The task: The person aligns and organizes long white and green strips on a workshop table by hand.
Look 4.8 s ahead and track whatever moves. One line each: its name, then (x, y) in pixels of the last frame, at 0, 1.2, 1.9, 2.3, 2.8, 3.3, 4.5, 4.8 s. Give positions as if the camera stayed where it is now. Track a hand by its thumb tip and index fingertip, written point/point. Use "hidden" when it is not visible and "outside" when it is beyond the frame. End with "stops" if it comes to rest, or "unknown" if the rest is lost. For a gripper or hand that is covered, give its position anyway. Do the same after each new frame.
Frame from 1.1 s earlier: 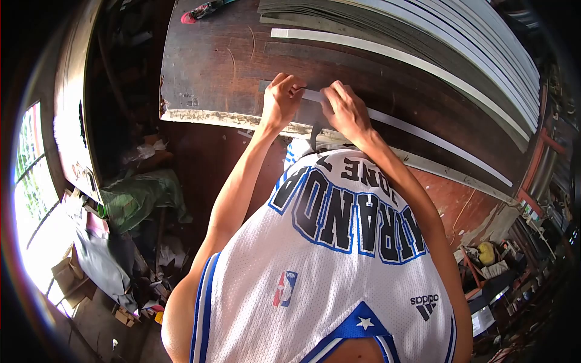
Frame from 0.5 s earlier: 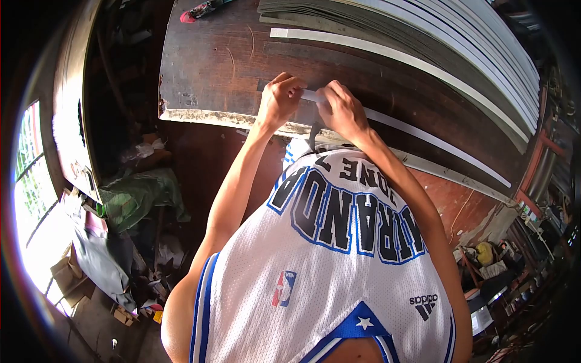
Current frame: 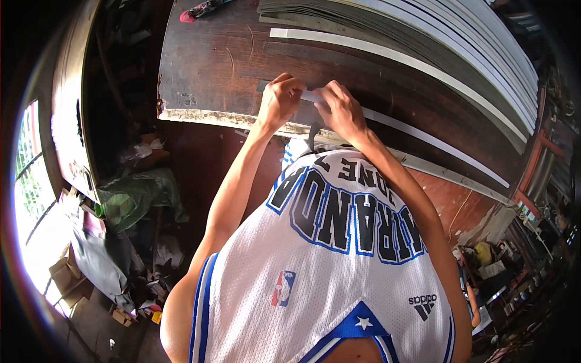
long white strip with dark backing: (381, 119) (375, 116) (318, 103) (305, 98) (337, 108) (370, 119) (454, 9) (463, 13)
left hand: (299, 90)/(304, 87) (275, 97)/(280, 81) (309, 119)/(306, 86) (220, 98)/(213, 79) (248, 102)/(251, 83) (252, 104)/(254, 95) outside outside
right hand: (318, 104)/(316, 93) (311, 104)/(300, 94) (356, 129)/(355, 107) (355, 127)/(354, 105) (371, 129)/(372, 115) (419, 131)/(415, 125) (493, 146)/(488, 147) (465, 157)/(476, 157)

